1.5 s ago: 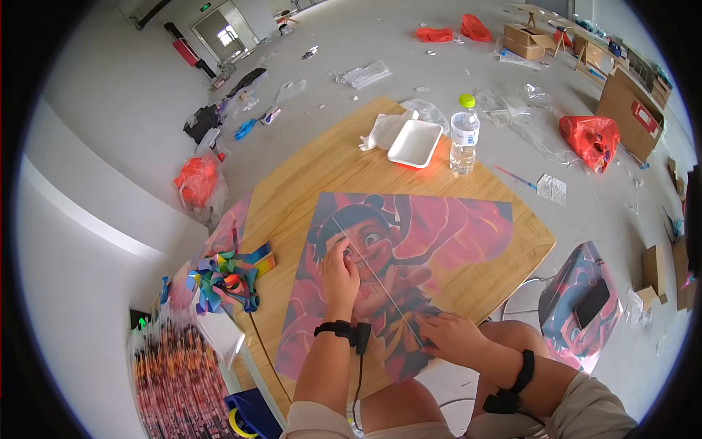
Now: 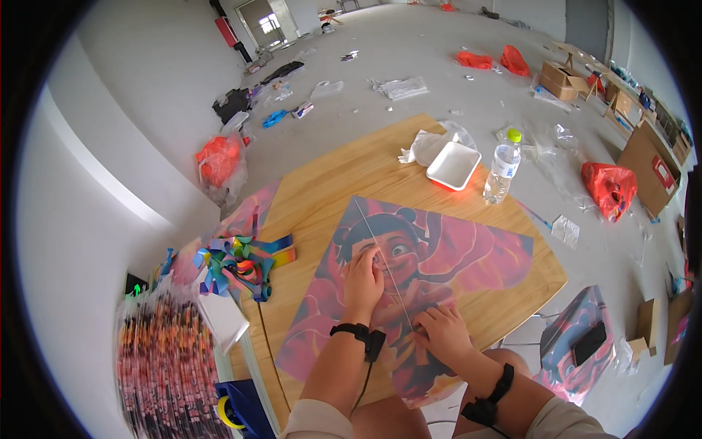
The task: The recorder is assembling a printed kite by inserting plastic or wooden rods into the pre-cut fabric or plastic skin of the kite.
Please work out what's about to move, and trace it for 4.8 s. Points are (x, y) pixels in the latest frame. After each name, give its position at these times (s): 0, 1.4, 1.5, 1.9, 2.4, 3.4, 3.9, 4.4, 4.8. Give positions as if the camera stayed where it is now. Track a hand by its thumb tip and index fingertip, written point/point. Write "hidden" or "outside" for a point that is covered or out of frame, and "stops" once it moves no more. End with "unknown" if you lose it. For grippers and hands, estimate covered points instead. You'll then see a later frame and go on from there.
left hand: (374, 267)/(377, 248) (362, 264)/(354, 244) (338, 262)/(328, 246) (334, 408)/(334, 399) (355, 420)/(361, 411) (406, 340)/(407, 321) (409, 342)/(410, 322) (415, 341)/(411, 317) (406, 346)/(402, 322)
right hand: (416, 335)/(419, 326) (418, 330)/(425, 323) (424, 334)/(429, 328) (455, 376)/(452, 362) (461, 386)/(458, 378) (473, 378)/(470, 374) stops

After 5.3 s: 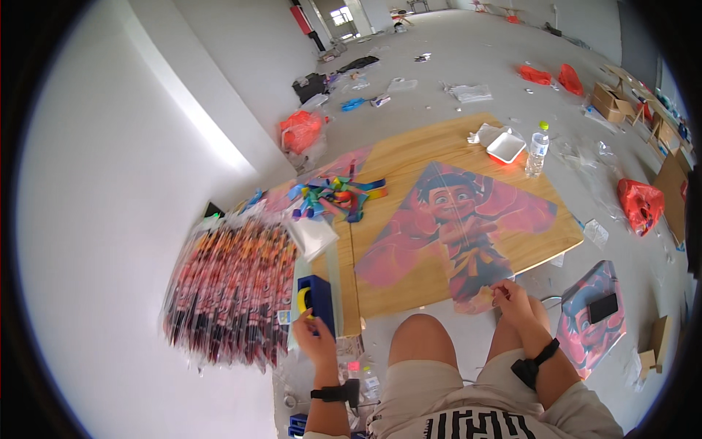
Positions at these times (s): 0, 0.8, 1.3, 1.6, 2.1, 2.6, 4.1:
strip of clear tape: hidden hidden (316, 331) (312, 321) (304, 323) (320, 388) (362, 332)
left hand: (316, 320)/(310, 311) (297, 330)/(317, 334) (305, 333)/(320, 333) (295, 317)/(316, 324) (278, 323)/(304, 328) (305, 418)/(325, 422) (353, 410)/(353, 396)
right hand: (496, 293)/(492, 290) (455, 325)/(452, 320) (388, 378)/(385, 373) (399, 371)/(396, 367) (416, 362)/(412, 356) (370, 361)/(372, 360) (399, 282)/(389, 275)

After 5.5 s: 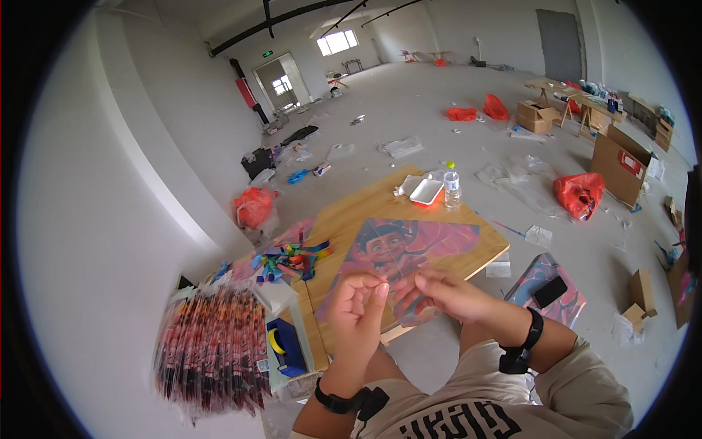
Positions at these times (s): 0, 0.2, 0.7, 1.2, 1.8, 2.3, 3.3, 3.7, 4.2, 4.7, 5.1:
strip of clear tape: (397, 288) (394, 288) (384, 267) (370, 260) (388, 288) (377, 312) hidden hidden hidden hidden hidden
left hand: (386, 288)/(378, 282) (388, 269)/(377, 263) (374, 254)/(367, 244) (349, 230)/(342, 222) (369, 282)/(363, 263) (365, 331)/(359, 314) (375, 373)/(372, 357) (397, 382)/(397, 372) (396, 428)/(394, 418) outside (250, 425)/(254, 426)
right hand: (414, 284)/(397, 287) (406, 303)/(398, 301) (398, 287)/(391, 284) (401, 296)/(396, 295) (426, 297)/(415, 283) (434, 281)/(426, 273) (418, 286)/(408, 275) (416, 296)/(406, 280) (424, 295)/(407, 277) (413, 295)/(402, 277) (396, 297)/(385, 282)

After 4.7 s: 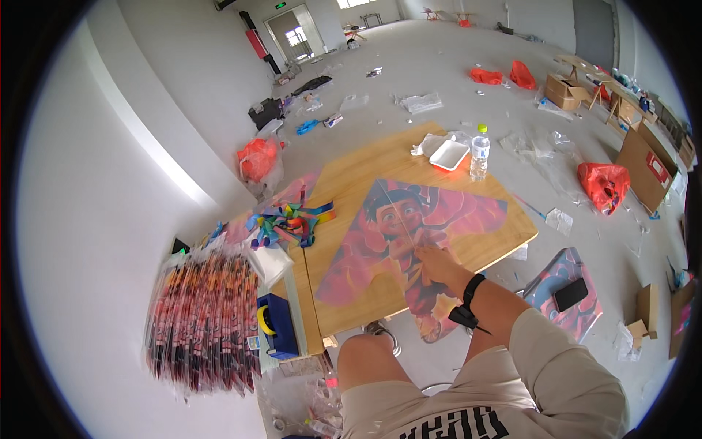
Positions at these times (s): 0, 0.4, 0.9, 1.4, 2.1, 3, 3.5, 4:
left hand: outside outside (213, 419)/(219, 426) (217, 412)/(224, 422) (220, 405)/(227, 416) (222, 399)/(229, 412) stops
right hand: (426, 275)/(416, 252) (406, 277)/(395, 258) (374, 296)/(370, 275) (411, 254)/(418, 249) (421, 256)/(425, 253) (425, 257)/(429, 255) stops

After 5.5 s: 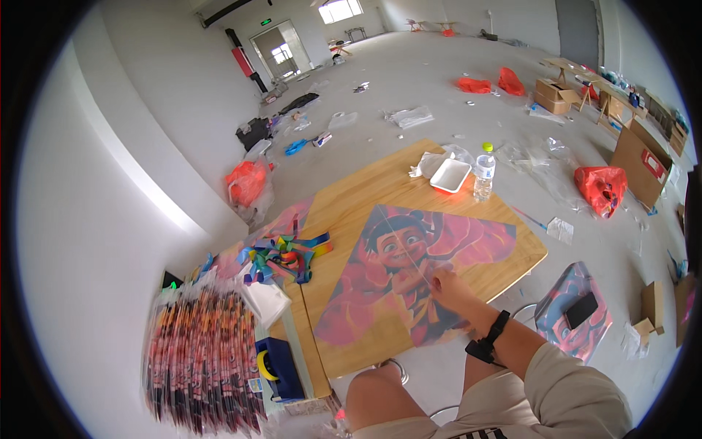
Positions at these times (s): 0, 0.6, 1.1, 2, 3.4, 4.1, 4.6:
left hand: outside (246, 436)/outside unknown
right hand: (433, 287)/(438, 285) (409, 241)/(396, 232) (404, 248)/(395, 234) (403, 251)/(404, 238) (443, 311)/(430, 292) (442, 314)/(428, 298) (441, 314)/(427, 298)

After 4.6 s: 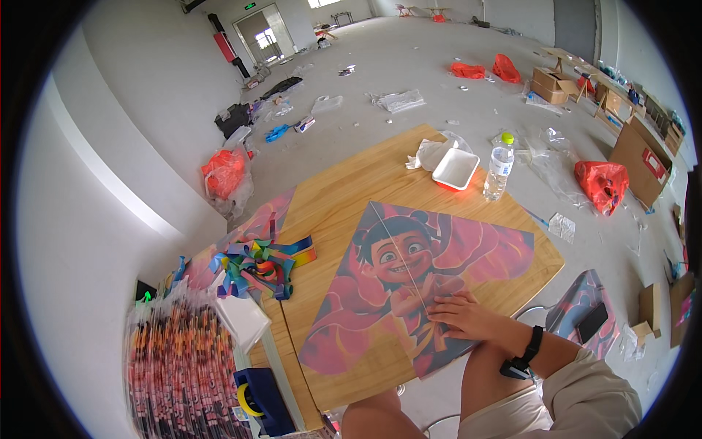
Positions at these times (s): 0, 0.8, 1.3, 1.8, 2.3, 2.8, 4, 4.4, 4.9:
strip of clear tape: hidden outside (428, 438) (437, 402) (426, 322) (399, 280) (397, 258) stops
right hand: (447, 335)/(432, 318) outside outside (482, 425)/(466, 417) (464, 397)/(456, 394) (435, 365)/(431, 360) (442, 351)/(435, 344) (455, 329)/(434, 321) (457, 321)/(433, 316)

